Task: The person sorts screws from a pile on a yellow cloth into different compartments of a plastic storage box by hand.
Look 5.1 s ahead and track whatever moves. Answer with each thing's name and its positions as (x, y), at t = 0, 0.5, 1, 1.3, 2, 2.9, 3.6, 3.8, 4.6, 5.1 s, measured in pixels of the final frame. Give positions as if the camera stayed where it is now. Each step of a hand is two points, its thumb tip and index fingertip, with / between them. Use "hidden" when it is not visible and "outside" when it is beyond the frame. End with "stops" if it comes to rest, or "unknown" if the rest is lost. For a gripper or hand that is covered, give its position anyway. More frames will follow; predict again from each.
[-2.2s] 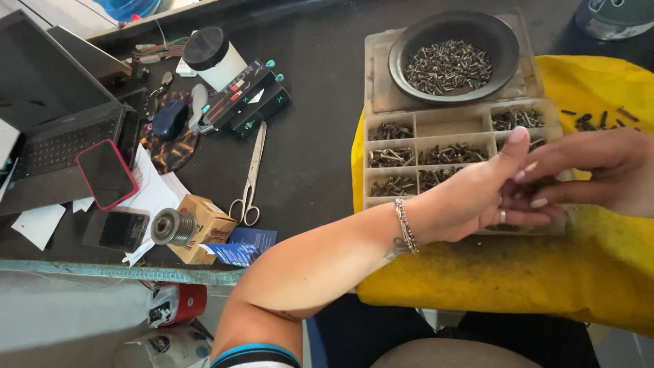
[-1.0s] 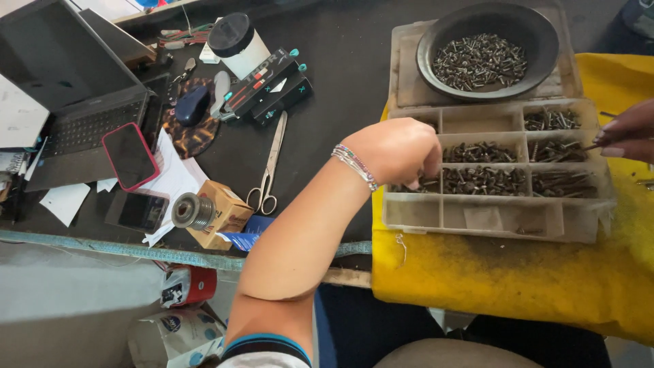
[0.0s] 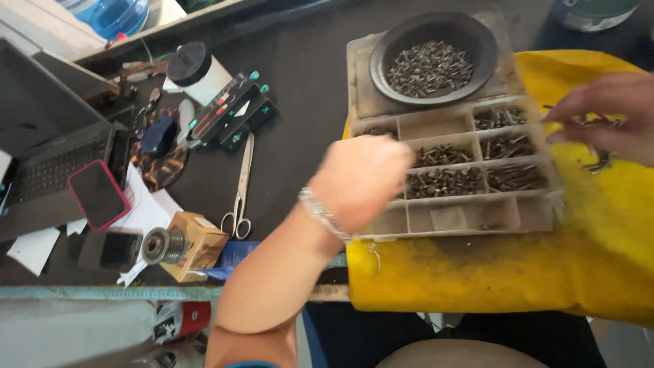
small metal screw: hidden hidden (606, 98) (610, 94) (601, 103) (495, 154) hidden hidden hidden hidden
small metal screw: hidden hidden hidden hidden hidden hidden hidden hidden (575, 108) (525, 141)
left hand: (392, 172)/(388, 179) (388, 186)/(369, 185) (393, 188)/(376, 185) (390, 187)/(378, 187) (407, 190)/(388, 183) (470, 161)/(484, 154) (412, 173)/(395, 167) (442, 157)/(413, 166) (504, 150)/(513, 132) (501, 142)/(528, 158)
right hand: (549, 138)/(545, 117) (571, 133)/(561, 129) (614, 102)/(610, 86) (614, 99)/(610, 91) (610, 104)/(607, 98) (502, 178)/(498, 132) (597, 129)/(597, 119) (593, 142)/(597, 123) (586, 108)/(575, 105) (537, 139)/(534, 122)

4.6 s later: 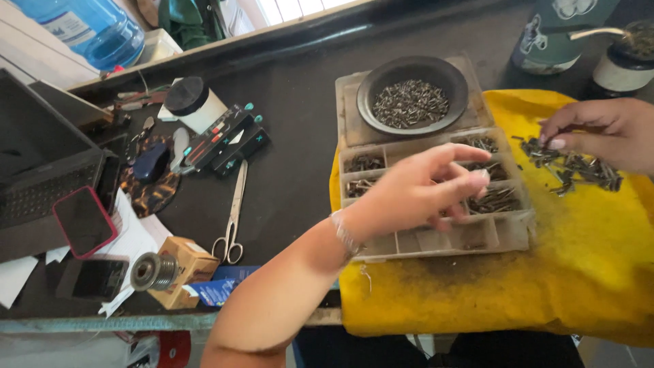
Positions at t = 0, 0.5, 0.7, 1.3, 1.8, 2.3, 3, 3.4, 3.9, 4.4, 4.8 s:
small metal screw: (543, 142) (501, 172) hidden hidden hidden hidden hidden hidden hidden hidden hidden
short dark screw: hidden hidden hidden hidden hidden hidden (562, 141) (555, 136) (566, 123) (518, 129) (481, 161)
left hand: (481, 181)/(488, 164) (478, 172)/(504, 188) (443, 200)/(453, 200) (365, 205)/(369, 207) (340, 213)/(355, 222) (364, 223)/(373, 231) (362, 230)/(376, 235) (367, 225)/(379, 232) (369, 228)/(381, 234) (418, 184)/(436, 180) (467, 174)/(477, 150)
right hand: (552, 142)/(542, 140) (511, 170)/(508, 155) (552, 115)/(549, 107) (573, 144)/(565, 125) (562, 170)/(556, 162) (559, 145)/(548, 129) (573, 143)/(570, 135) (563, 143)/(562, 131) (567, 127)/(573, 120) (533, 132)/(525, 124) (484, 172)/(479, 157)

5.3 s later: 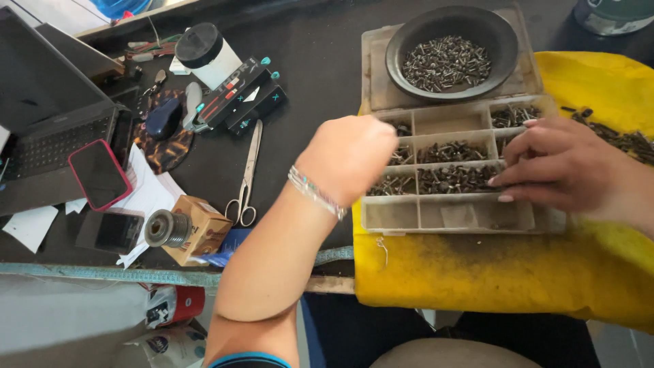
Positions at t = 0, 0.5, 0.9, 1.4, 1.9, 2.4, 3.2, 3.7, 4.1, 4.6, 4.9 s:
few silver screws: hidden hidden hidden hidden hidden hidden hidden (569, 136) (571, 125) (581, 118) (579, 118)
left hand: (373, 152)/(378, 161) (466, 194)/(453, 179) (385, 174)/(387, 178) (398, 193)/(390, 196) (401, 195)/(393, 194) (398, 195)/(395, 198) (397, 197)/(397, 202) (397, 197)/(398, 203) (400, 198)/(399, 203) (403, 198)/(400, 201) (431, 189)/(421, 185)
right hand: (510, 201)/(496, 185) (501, 199)/(493, 190) (542, 156)/(530, 133) (587, 142)/(588, 122) (593, 136)/(585, 117) (577, 141)/(565, 120) (588, 132)/(575, 102) (587, 139)/(574, 126) (585, 130)/(574, 107) (594, 124)/(591, 117) (595, 120)/(587, 108)

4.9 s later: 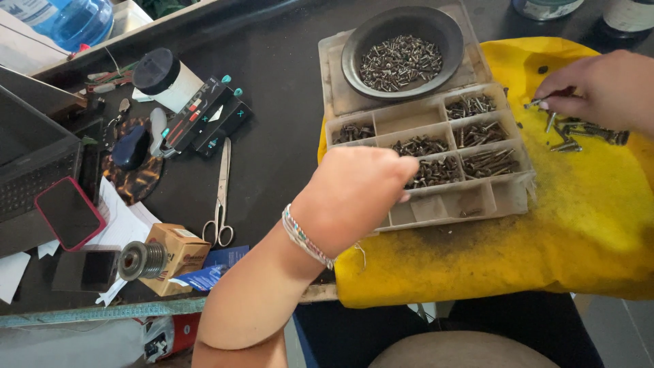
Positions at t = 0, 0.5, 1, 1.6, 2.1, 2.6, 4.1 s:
few silver screws: (533, 103) (498, 127) (480, 143) (505, 122) (513, 120) (518, 123) hidden
left hand: (398, 191)/(387, 189) (477, 162)/(484, 117) (467, 150)/(481, 132) (364, 161)/(375, 169) (344, 171)/(357, 180) (410, 165)/(398, 160) (343, 178)/(351, 184)
right hand: (548, 104)/(540, 93) (505, 132)/(495, 126) (495, 147)/(488, 123) (521, 125)/(523, 95) (527, 119)/(528, 94) (530, 119)/(526, 98) (576, 156)/(570, 152)

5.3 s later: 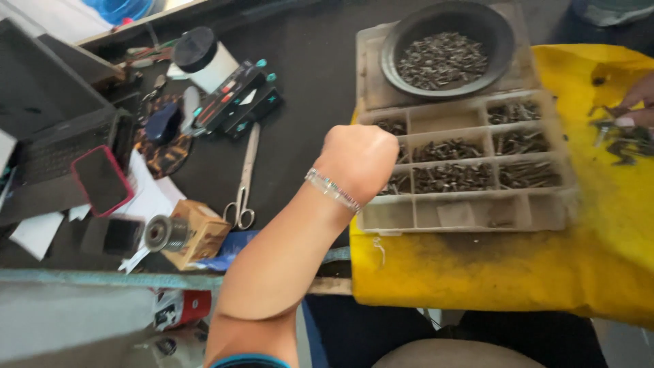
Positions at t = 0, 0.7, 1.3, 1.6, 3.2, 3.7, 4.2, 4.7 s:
left hand: (361, 167)/(373, 177) (364, 181)/(374, 190) (392, 188)/(391, 193) (465, 169)/(458, 167) (382, 173)/(383, 179) (370, 178)/(381, 191) (374, 186)/(384, 197) (386, 185)/(393, 195)
right hand: (618, 118)/(619, 124) (614, 134)/(613, 108) (612, 128)/(606, 116) (610, 122)/(602, 110) (603, 140)/(589, 107) (605, 148)/(595, 132) (614, 141)/(604, 127) (607, 143)/(607, 132)

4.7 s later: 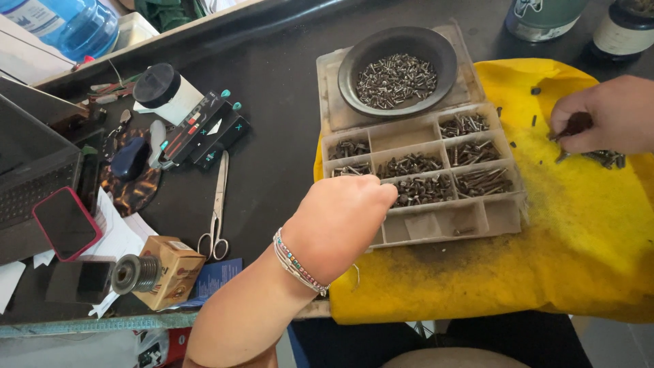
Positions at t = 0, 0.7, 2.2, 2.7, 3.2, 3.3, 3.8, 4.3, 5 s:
left hand: (358, 208)/(365, 218) (442, 188)/(450, 177) (371, 199)/(382, 181) (378, 184)/(375, 159) (390, 187)/(392, 165) (414, 195)/(412, 176) (442, 219)/(454, 220) (360, 195)/(360, 187) (431, 236)/(428, 225)
right hand: (561, 147)/(560, 137) (548, 138)/(535, 129) unknown

